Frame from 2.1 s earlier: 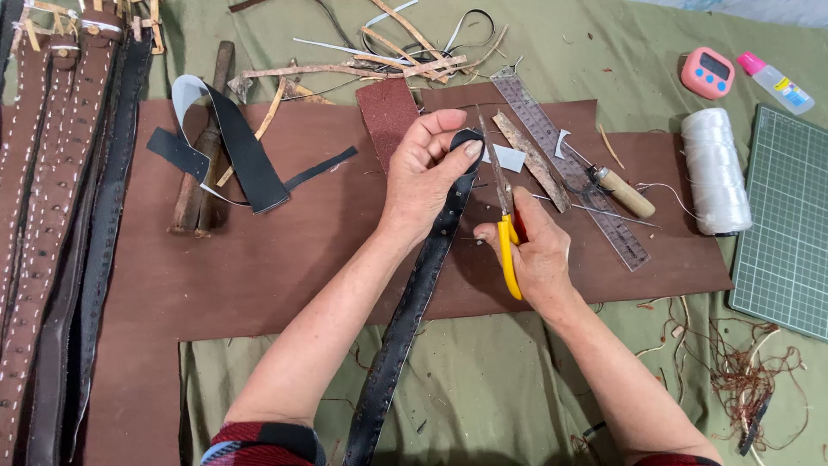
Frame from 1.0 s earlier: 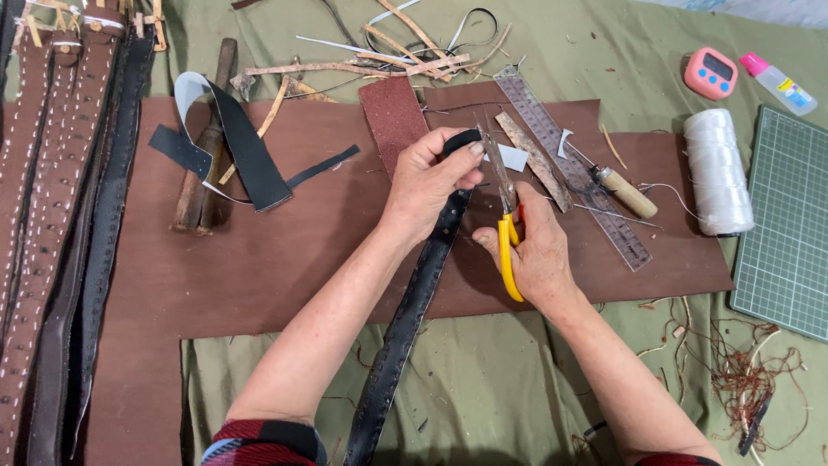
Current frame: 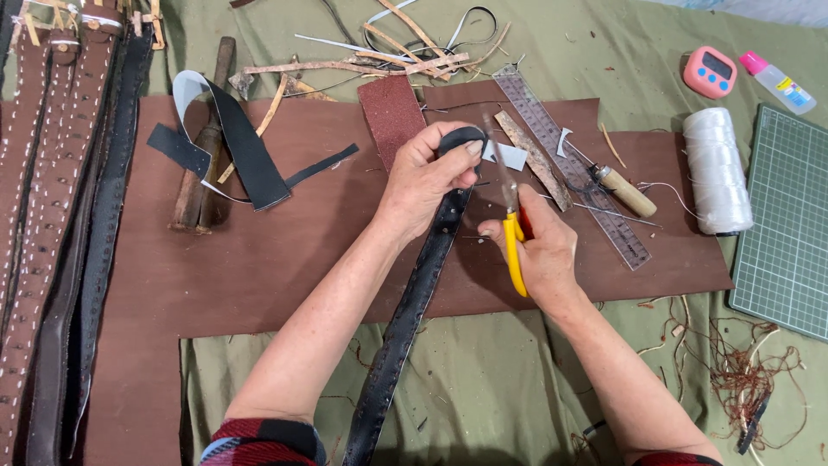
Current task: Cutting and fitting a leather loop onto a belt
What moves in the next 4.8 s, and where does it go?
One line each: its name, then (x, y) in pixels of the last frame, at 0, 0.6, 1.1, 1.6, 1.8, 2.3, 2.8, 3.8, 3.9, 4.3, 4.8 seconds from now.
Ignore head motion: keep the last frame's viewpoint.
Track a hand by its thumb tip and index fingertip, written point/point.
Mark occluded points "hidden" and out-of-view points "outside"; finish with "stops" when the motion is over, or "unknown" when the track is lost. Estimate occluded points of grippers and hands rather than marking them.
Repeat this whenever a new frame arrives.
black leather belt: (411, 300) (411, 301) (412, 301) (413, 300) (412, 300) (412, 301) (413, 301) (412, 311) (412, 310) (416, 298) (412, 278)
yellow and orange scissors: (511, 210) (511, 210) (506, 212) (507, 212) (507, 212) (506, 211) (507, 211) (614, 265) (618, 258) stops
small rounded black leather piece: (463, 138) (456, 137) (452, 138) (455, 139) (455, 139) (455, 139) (453, 139) (468, 147) (468, 148) (507, 160) (516, 136)
left hand: (478, 146)/(477, 131) (475, 144)/(473, 138) (472, 144)/(474, 140) (475, 142)/(479, 135) (473, 143)/(475, 135) (473, 143)/(475, 134) (471, 145)/(473, 135) (458, 152)/(455, 144) (457, 153)/(448, 154) (512, 173)/(501, 159) (484, 139)/(477, 124)
right hand: (480, 230)/(512, 189) (478, 230)/(516, 182) (474, 236)/(512, 186) (475, 232)/(514, 185) (475, 231)/(514, 188) (475, 232)/(513, 187) (476, 231)/(512, 189) (619, 278)/(631, 248) (627, 250)/(636, 221) (507, 153)/(505, 151) (527, 138)/(535, 125)

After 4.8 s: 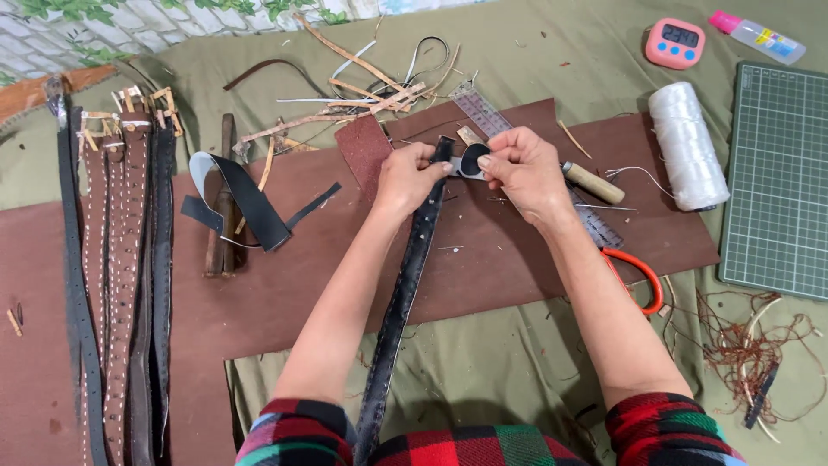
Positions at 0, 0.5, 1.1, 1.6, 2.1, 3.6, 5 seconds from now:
black leather belt: (401, 298) (403, 300) (400, 305) (399, 316) (392, 314) (376, 399) (380, 379)
small rounded black leather piece: (474, 159) (458, 152) (451, 157) (452, 167) (408, 147) (419, 282) (428, 269)
short brown leather strip: (423, 120) (423, 120) (423, 120) (423, 120) (423, 120) (423, 120) (459, 285)
left hand: (446, 167)/(441, 153) (460, 177)/(461, 154) (448, 166)/(452, 154) (452, 172)/(456, 166) (408, 157)/(412, 160) (417, 288)/(419, 293) (425, 275)/(419, 260)
right hand: (483, 160)/(490, 146) (467, 151)/(477, 142) (460, 157)/(470, 147) (456, 166)/(461, 161) (560, 180)/(561, 172) (433, 158)/(419, 153) (442, 257)/(436, 253)

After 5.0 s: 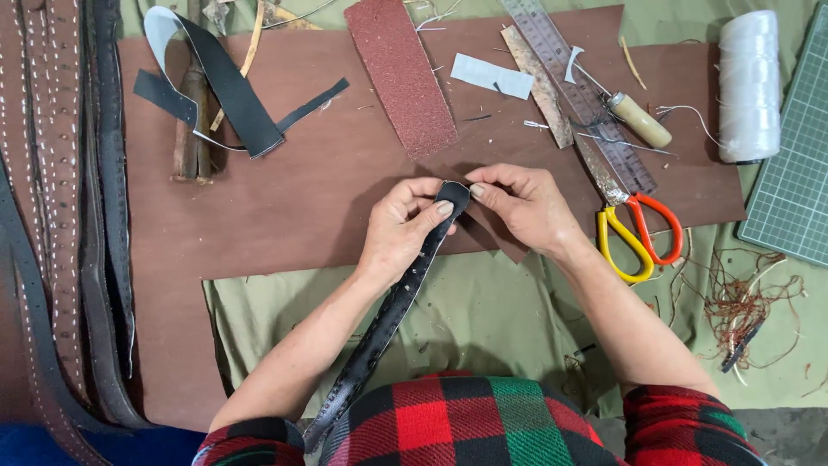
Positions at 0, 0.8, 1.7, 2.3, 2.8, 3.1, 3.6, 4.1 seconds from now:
small rounded black leather piece: (454, 195) (452, 202) (477, 189) stops
short brown leather strip: (489, 217) (491, 229) (503, 220) (501, 214) (502, 206) (496, 208) (494, 212) (496, 217)
left hand: (450, 203)/(443, 185) (450, 209)/(440, 194) (475, 198)/(463, 204) (468, 199)/(465, 200) (463, 203)/(459, 204) (465, 204)/(461, 205) stops
right hand: (472, 183)/(466, 178) (472, 198)/(456, 190) (484, 186)/(482, 176) (490, 180)/(487, 165) (497, 181)/(495, 155) (493, 181)/(486, 165) (489, 182)/(481, 170) (476, 199)/(475, 174)

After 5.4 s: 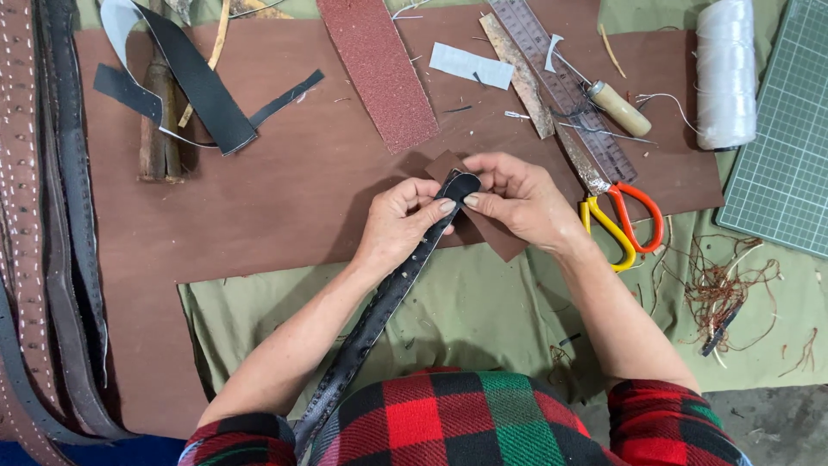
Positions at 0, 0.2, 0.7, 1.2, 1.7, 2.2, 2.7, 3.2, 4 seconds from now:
small rounded black leather piece: (459, 188) (456, 188) (452, 194) (450, 198) (450, 197) (447, 195) (453, 205) stops
short brown leather strip: (480, 211) (474, 208) (471, 202) (469, 204) (469, 206) (464, 208) (467, 217) stops
left hand: (452, 202)/(445, 191) (452, 203)/(444, 193) (443, 200)/(439, 184) (452, 212)/(440, 186) (452, 209)/(440, 189) (443, 206)/(431, 183) (449, 217)/(436, 185) stops
right hand: (464, 201)/(461, 163) (466, 184)/(471, 168) (460, 190)/(467, 182) (455, 195)/(464, 188) (456, 197)/(468, 191) (458, 204)/(468, 163) (467, 205)/(461, 182) (465, 214)/(458, 181) (460, 202)/(455, 189)

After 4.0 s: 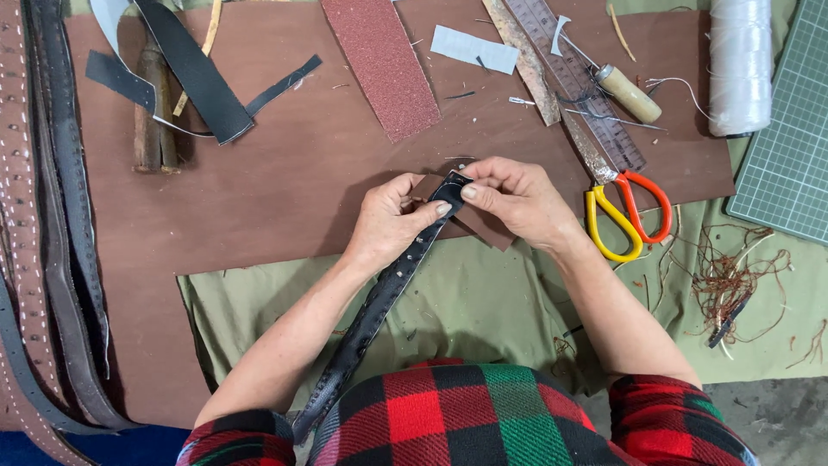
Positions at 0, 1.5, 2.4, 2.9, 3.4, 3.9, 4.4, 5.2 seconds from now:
black leather belt: (378, 302) (377, 303) (376, 303) (374, 300) (372, 305) (365, 316) (356, 332) (367, 301)
small rounded black leather piece: (449, 195) (440, 191) (431, 185) (426, 182) (428, 185) hidden hidden (427, 189)
short brown leather strip: (466, 211) (459, 208) (435, 193) (470, 178) (397, 31) (391, 28) stops
black leather scrap with thin tail: (189, 132) (189, 132) (189, 132) (189, 132) (189, 132) (189, 132) (189, 132) (435, 157)
left hand: (447, 208)/(443, 184) (441, 199)/(435, 185) (438, 211)/(439, 190) (425, 188)/(417, 170) (430, 194)/(424, 175) (421, 197)/(416, 196) (425, 190)/(424, 179) (431, 197)/(420, 175)
right hand: (462, 191)/(457, 178) (482, 214)/(465, 211) (454, 201)/(450, 189) (499, 175)/(490, 164) (424, 51)/(425, 44) (359, 175)/(349, 165) (237, 113)/(225, 118) (460, 172)/(446, 156)

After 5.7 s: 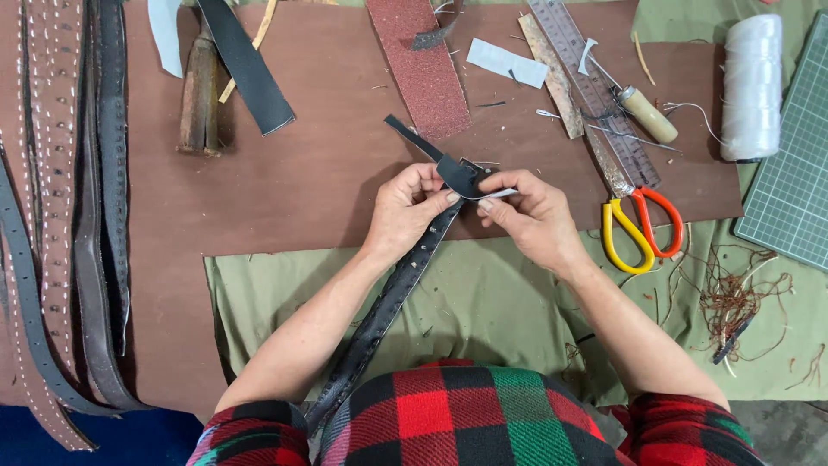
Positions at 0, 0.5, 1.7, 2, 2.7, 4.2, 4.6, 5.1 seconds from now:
black leather scrap with thin tail: (461, 183) (444, 139) (453, 155) (449, 154) (387, 134) (449, 152) (467, 150) (359, 70)
left hand: (457, 193)/(447, 173) (466, 197)/(456, 173) (460, 199)/(450, 170) (460, 199)/(449, 160) (458, 200)/(448, 174) (461, 198)/(457, 182) (453, 194)/(451, 182) (447, 191)/(400, 133)
right hand: (486, 204)/(484, 186) (463, 137)/(453, 119) (495, 137)/(490, 120) (470, 164)/(468, 149) (385, 130)/(394, 133) (437, 127)/(441, 129) (453, 149)/(462, 155) (365, 74)/(384, 74)

